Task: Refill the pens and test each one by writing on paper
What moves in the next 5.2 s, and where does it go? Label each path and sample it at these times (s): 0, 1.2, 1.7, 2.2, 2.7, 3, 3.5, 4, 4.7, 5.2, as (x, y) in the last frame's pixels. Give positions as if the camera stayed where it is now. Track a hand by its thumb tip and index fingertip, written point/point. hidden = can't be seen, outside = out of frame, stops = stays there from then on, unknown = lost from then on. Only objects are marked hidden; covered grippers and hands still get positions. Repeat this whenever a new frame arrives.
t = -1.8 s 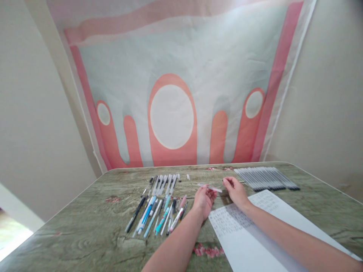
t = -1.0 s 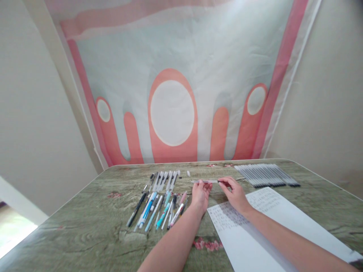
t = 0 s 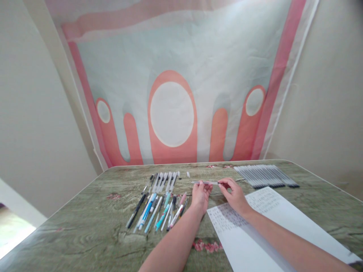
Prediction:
right hand: (221, 185)/(219, 184) (223, 185)/(222, 193) (222, 186)/(220, 187) (223, 185)/(221, 191) (222, 186)/(220, 186) (223, 184)/(223, 193) (223, 184)/(223, 192) (225, 182)/(224, 187) (225, 185)/(224, 187) (224, 184)/(224, 190)

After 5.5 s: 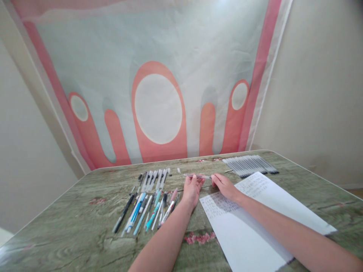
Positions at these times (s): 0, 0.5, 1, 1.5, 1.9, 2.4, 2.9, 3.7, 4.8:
clear pen with black end: (198, 176) (213, 179) (240, 164) (261, 190) (261, 192) (260, 193) (260, 193) (260, 189) (218, 169)
left hand: (196, 175)/(195, 176) (212, 179)/(213, 181) (235, 222)/(232, 194) (235, 222)/(229, 193) (235, 218)/(232, 200) (235, 217)/(233, 202) (234, 216)/(233, 202) (234, 218)/(232, 203) (174, 173)/(175, 172)
right hand: (214, 177)/(214, 186) (216, 175)/(208, 167) (230, 162)/(230, 166) (249, 194)/(252, 198) (249, 195)/(253, 200) (249, 195)/(251, 199) (249, 196)/(252, 199) (248, 189)/(250, 193) (216, 166)/(212, 169)

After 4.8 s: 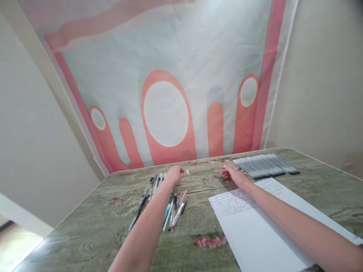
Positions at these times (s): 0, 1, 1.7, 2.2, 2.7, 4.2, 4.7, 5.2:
left hand: (183, 175)/(184, 173) (209, 177)/(209, 178) (213, 181)/(208, 180) (211, 178)/(206, 179) stops

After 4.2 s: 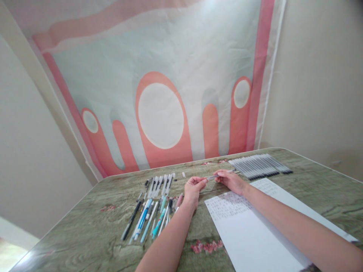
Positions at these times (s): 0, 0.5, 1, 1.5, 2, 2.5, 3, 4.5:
small translucent pen cap: (184, 175) (184, 175) (184, 175) (184, 175) (184, 175) (184, 175) hidden (201, 175)
left hand: (206, 181)/(202, 181) (206, 181)/(201, 181) (206, 182)/(201, 181) (207, 182)/(204, 177) (207, 182)/(205, 178) (207, 182)/(205, 178) (186, 172)/(187, 170) (202, 174)/(198, 175)

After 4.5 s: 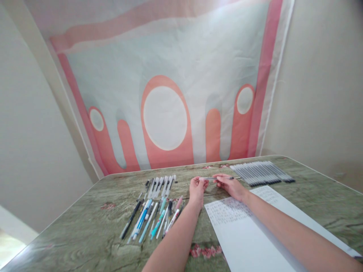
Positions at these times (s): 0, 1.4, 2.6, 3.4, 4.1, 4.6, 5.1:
clear pen with black end: (218, 178) (215, 186) (234, 173) (234, 173) hidden hidden hidden
small translucent pen cap: (202, 178) (201, 176) (228, 166) (228, 169) hidden hidden hidden
white and pink pen barrel: (174, 219) (174, 219) (174, 219) (174, 219) (174, 219) (174, 223) (175, 228)
left hand: (203, 177)/(199, 178) (207, 178)/(201, 173) (222, 191)/(215, 180) (216, 190)/(215, 182) (177, 191)/(175, 190) (182, 210)/(179, 202) (182, 210)/(180, 205)
right hand: (218, 178)/(214, 177) (214, 188)/(207, 182) (236, 175)/(236, 175) (235, 175)/(236, 175) (228, 180)/(227, 181) stops

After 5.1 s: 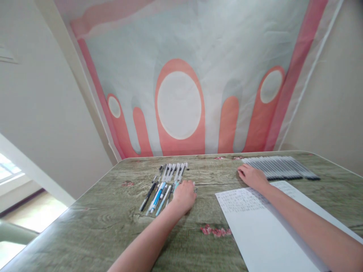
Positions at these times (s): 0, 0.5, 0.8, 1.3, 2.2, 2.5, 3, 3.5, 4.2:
white and pink pen barrel: (186, 208) (188, 211) (190, 206) (201, 206) (196, 195) (200, 194) (200, 183) (195, 184) (203, 177)
black ink refill: hidden hidden hidden hidden (201, 198) (205, 198) (213, 178) (215, 169) (216, 171)
left hand: (193, 193)/(192, 189) (193, 193)/(193, 189) (193, 194)/(193, 191) (201, 194)/(201, 191) (200, 180)/(197, 174) (203, 181)/(200, 176) (197, 169)/(202, 172) (199, 172)/(202, 172) (206, 180)/(206, 175)
right hand: (240, 171)/(239, 171) (240, 171)/(239, 172) (240, 171)/(239, 172) (240, 172)/(239, 173) (208, 192)/(205, 192) (210, 196)/(211, 195) (218, 175)/(220, 175) (225, 169)/(226, 168) (224, 170)/(226, 170)

